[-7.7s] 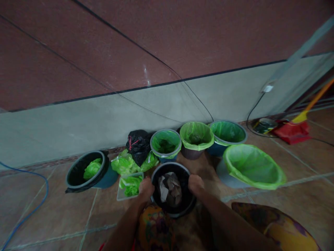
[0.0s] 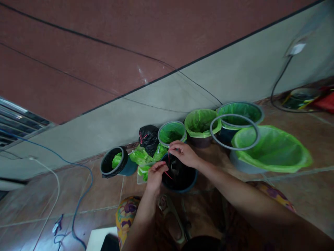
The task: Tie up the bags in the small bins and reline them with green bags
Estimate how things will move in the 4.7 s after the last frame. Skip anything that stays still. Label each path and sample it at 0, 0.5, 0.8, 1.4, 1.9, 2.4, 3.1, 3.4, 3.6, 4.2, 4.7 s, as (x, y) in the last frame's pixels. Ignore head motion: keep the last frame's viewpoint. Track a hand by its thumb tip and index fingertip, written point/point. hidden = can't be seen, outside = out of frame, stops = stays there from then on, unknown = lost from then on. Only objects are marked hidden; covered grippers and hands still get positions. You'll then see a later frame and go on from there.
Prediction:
left hand: (167, 166)/(165, 163) (161, 158)/(159, 156) (163, 152)/(163, 154) (172, 161)/(174, 162) (167, 157)/(168, 160) (176, 164)/(178, 164) (172, 160)/(174, 162) (172, 166)/(176, 163) unknown
right hand: (170, 151)/(169, 155) (169, 146)/(170, 151) (164, 165)/(163, 158) (167, 151)/(167, 157) (183, 166)/(183, 164) (171, 157)/(173, 162) (178, 164)/(178, 167) (174, 157)/(168, 158) (174, 162)/(169, 164) (174, 162)/(171, 165) (173, 159)/(171, 160)

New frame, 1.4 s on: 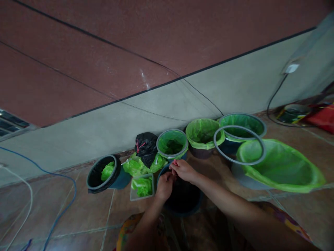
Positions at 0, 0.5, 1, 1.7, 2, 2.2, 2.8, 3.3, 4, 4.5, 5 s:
left hand: (175, 177)/(177, 178) (169, 172)/(170, 175) (180, 181)/(182, 182) (175, 176)/(177, 178) (175, 183)/(179, 179) unknown
right hand: (170, 165)/(169, 172) (188, 183)/(187, 181) (174, 173)/(176, 179) (182, 181)/(182, 185) (177, 173)/(170, 172) (177, 178)/(171, 179) (177, 178)/(173, 181) (175, 174)/(173, 175) (174, 174)/(169, 172) (178, 168)/(178, 171) (182, 162)/(180, 166)

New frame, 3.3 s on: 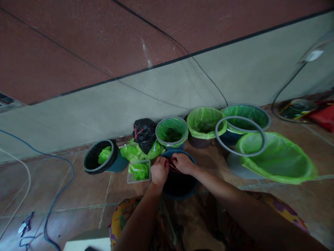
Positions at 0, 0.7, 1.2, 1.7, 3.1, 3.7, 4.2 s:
left hand: (166, 161)/(166, 162) (167, 161)/(165, 161) (169, 162)/(169, 167) (166, 165)/(165, 170) (175, 162)/(177, 166) (172, 161)/(172, 162) (168, 165)/(171, 164)
right hand: (174, 161)/(171, 161) (172, 161)/(167, 159) (177, 156)/(176, 158) (182, 150)/(179, 154) (173, 153)/(170, 156) (176, 160)/(175, 163) (177, 161)/(172, 160)

